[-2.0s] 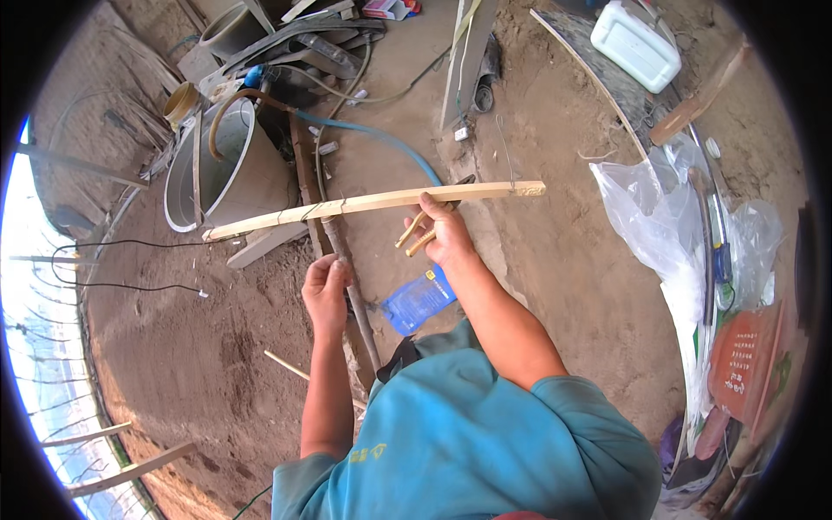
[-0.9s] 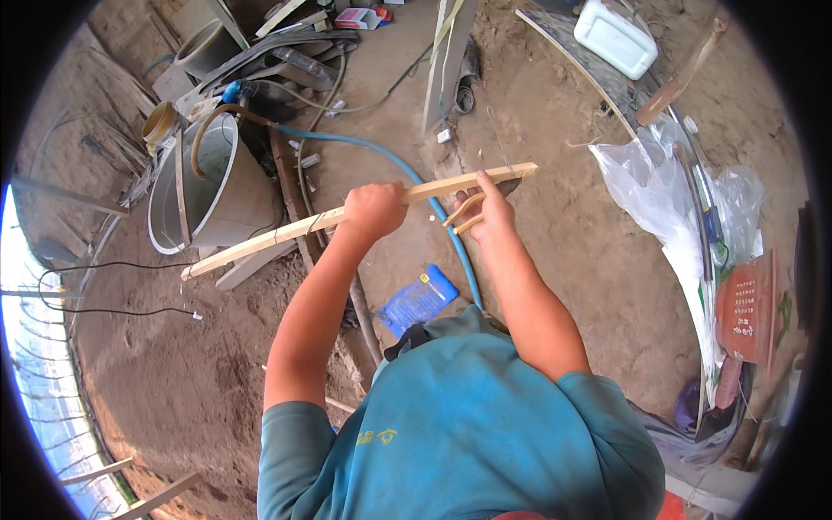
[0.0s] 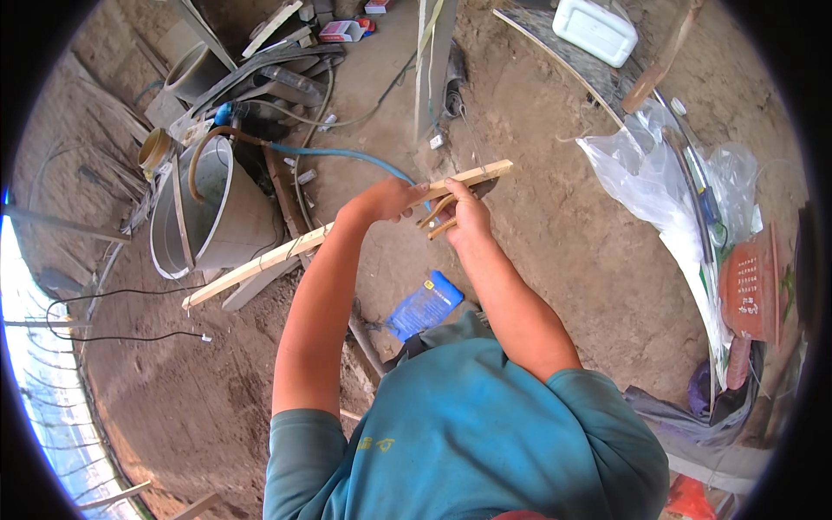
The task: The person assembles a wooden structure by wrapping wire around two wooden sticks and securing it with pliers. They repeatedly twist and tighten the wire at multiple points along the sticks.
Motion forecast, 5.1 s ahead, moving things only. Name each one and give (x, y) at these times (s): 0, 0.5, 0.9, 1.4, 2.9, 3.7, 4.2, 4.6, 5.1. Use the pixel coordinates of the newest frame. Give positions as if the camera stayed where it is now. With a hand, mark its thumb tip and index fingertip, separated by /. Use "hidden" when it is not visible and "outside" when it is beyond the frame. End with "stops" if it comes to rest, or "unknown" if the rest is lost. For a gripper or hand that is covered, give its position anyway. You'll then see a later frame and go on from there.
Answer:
long pale wooden stick with wire wraps: (351, 221) (363, 219) (364, 220) (364, 223) (340, 192) (343, 201) (353, 202) (355, 200) (347, 199)
yellow-handled pliers: (456, 207) (469, 218) (515, 227) (524, 269) (460, 169) (457, 167) (470, 219) (424, 267) (477, 220)
left hand: (429, 188)/(410, 205) (429, 192)/(406, 209) (424, 196)/(400, 215) (426, 197)/(401, 214) (352, 213)/(348, 208) (363, 210)/(350, 210) (371, 208)/(356, 207) (375, 203)/(363, 202) (370, 200)/(356, 198)
right hand: (449, 181)/(450, 183) (461, 194)/(459, 198) (500, 223)/(499, 219) (524, 289)/(530, 279) (429, 205)/(455, 193) (420, 206)/(444, 189) (468, 266)/(468, 261) (450, 283)/(447, 278) (489, 262)/(483, 254)

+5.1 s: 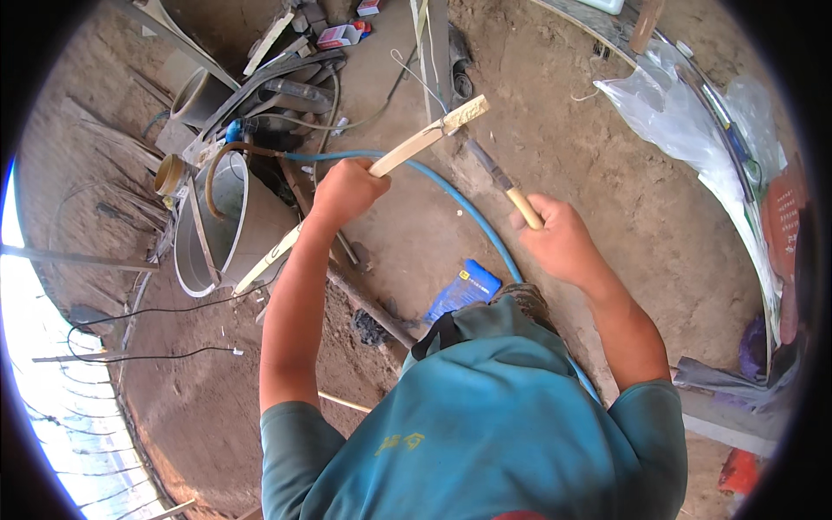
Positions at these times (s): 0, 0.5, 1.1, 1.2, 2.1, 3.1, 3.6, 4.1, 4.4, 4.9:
long pale wooden stick with wire wraps: (361, 182) (366, 179) (359, 183) (359, 183) (366, 191) (358, 200) (359, 200) (372, 198) (359, 213) (355, 223)
yellow-handled pliers: (506, 183) (490, 171) (516, 172) (515, 164) (514, 114) (552, 130) (519, 103) (533, 57) (542, 68) (549, 98)
left hand: (386, 180)/(371, 180) (384, 178)/(377, 177) (389, 172)/(376, 177) (391, 172)/(378, 176) (404, 167)/(392, 173) (416, 166)/(400, 171) (407, 166)/(404, 171) (425, 165)/(420, 172) (429, 166)/(429, 172) (443, 170)/(443, 168)
right hand: (525, 228)/(517, 220) (508, 221)/(503, 213) (536, 216)/(528, 201) (537, 206)/(527, 182) (556, 123)/(552, 106) (547, 166)/(560, 171) (529, 132)/(557, 128) (500, 102)/(530, 83) (511, 93)/(533, 89) (515, 85)/(528, 87)

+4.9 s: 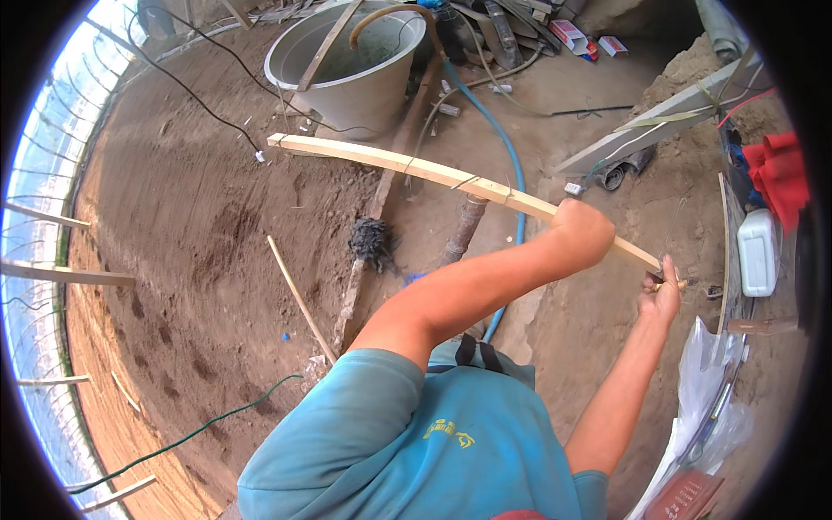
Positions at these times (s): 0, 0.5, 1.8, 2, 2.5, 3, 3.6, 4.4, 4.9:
long pale wooden stick with wire wraps: (487, 190) (491, 189) (547, 207) (571, 209) (570, 215) (563, 209) (569, 214) (565, 214) (559, 212)
yellow-handled pliers: (670, 283) (671, 288) (679, 277) (677, 264) (704, 325) (697, 449) (701, 451) (690, 458) (683, 463)
left hand: (588, 245)/(587, 242) (588, 245)/(587, 242) (585, 251)/(574, 229) (593, 226)/(558, 223) (593, 228)/(556, 222) (587, 220)/(553, 218) (590, 225)/(556, 224) (585, 224)/(551, 224) (589, 231)/(552, 226)
right hand: (666, 254)/(668, 262) (670, 259)/(671, 264) (659, 262)/(668, 264) (650, 253)/(662, 256) (673, 333)/(691, 335) (682, 453)/(684, 461) (688, 454)/(699, 455) (704, 420)/(701, 424) (719, 315)/(719, 324)

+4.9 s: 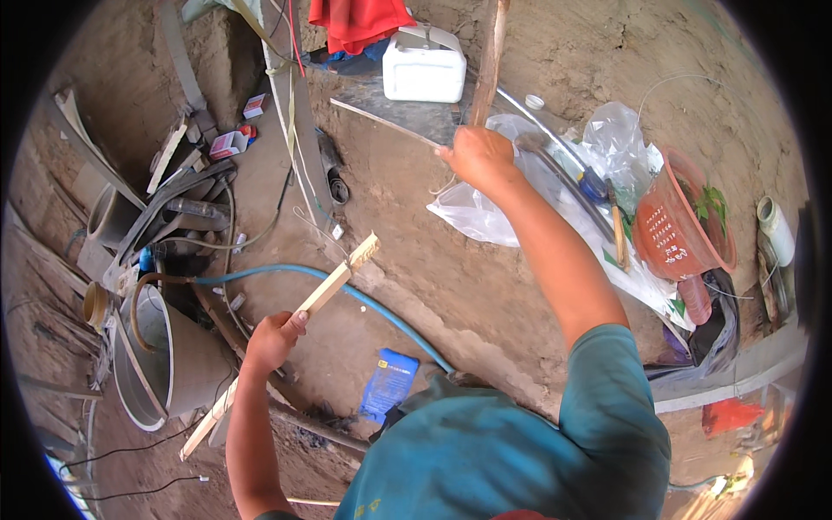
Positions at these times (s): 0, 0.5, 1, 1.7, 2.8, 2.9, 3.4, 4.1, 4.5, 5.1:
long pale wooden stick with wire wraps: (282, 331) (280, 339) (279, 340) (281, 340) (285, 339) (287, 339) (281, 344) (291, 346) (280, 349) (292, 344)
short piece of thin wire: hidden hidden hidden (372, 353) (343, 339) (343, 330) (387, 356) (337, 343) (329, 326) hidden
left hand: (304, 311)/(298, 335) (306, 315)/(298, 335) (307, 315)/(304, 330) (313, 313)/(313, 328) (306, 314)/(311, 326) (311, 326)/(311, 328) (302, 336)/(296, 314) (309, 344)/(296, 333) (302, 345)/(288, 344) (313, 341)/(301, 340)
right hand: (451, 157)/(466, 155) (472, 146)/(472, 144) (410, 327)/(410, 321) (366, 357)/(360, 345) (345, 347)/(342, 341) (349, 344)/(347, 339) (396, 362)/(390, 357) (364, 338)/(363, 330) (335, 328)/(342, 320) (314, 299)/(319, 305)

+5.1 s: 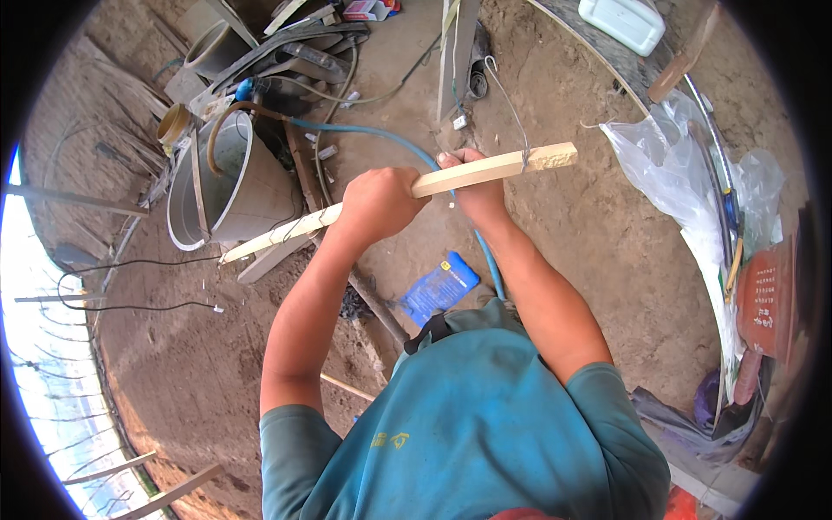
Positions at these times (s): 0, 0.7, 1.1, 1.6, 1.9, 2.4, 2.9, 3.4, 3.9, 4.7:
long pale wooden stick with wire wraps: (397, 192) (400, 190) (401, 195) (398, 206) (401, 206) (403, 198) (402, 196) (402, 202) (401, 199) (392, 212)
short piece of thin wire: hidden hidden (415, 144) (418, 152) (416, 149) (425, 146) (429, 168) (432, 190) (435, 213) (427, 222)
left hand: (423, 199)/(408, 193) (418, 201)/(405, 193) (417, 208)/(407, 197) (408, 220)/(401, 207) (410, 218)/(402, 206) (415, 214)/(408, 195) (428, 200)/(415, 188) (416, 202)/(430, 186) (410, 202)/(422, 190) (419, 213)/(431, 195)
right hand: (441, 158)/(442, 166) (430, 152)/(427, 160) (421, 139)/(411, 140) (423, 152)/(413, 153) (418, 146)/(411, 150) (428, 150)/(416, 147) (454, 205)/(441, 199) (441, 200)/(435, 201) (443, 217)/(430, 212) (428, 232)/(414, 236)

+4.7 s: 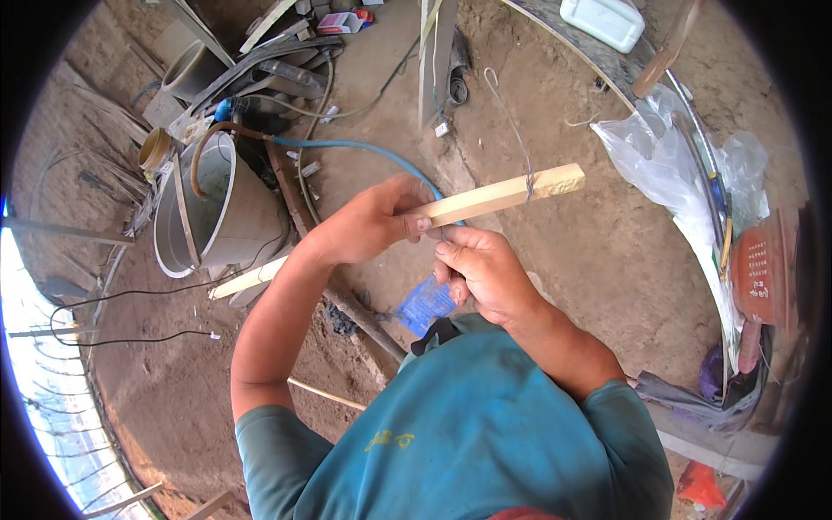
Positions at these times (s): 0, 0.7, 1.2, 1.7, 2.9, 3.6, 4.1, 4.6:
long pale wooden stick with wire wraps: (400, 224) (398, 233) (394, 222) (399, 213) (402, 210) (406, 204) (418, 193) (414, 201)
short piece of thin wire: (437, 231) (427, 230) (444, 212) (429, 209) (424, 212) hidden hidden hidden
left hand: (428, 223)/(437, 205) (422, 233)/(430, 206) (435, 218)/(441, 192) (432, 195)/(433, 211) (434, 189)/(432, 212) (410, 186)/(406, 211) (417, 179)/(415, 202) (426, 185)/(427, 202)
right hand: (439, 242)/(424, 247) (443, 234)/(428, 251) (444, 206)/(433, 223) (432, 212)/(421, 221) (415, 228)/(419, 236) (545, 246)/(549, 234) (723, 237)/(729, 252) (731, 238)/(734, 249)

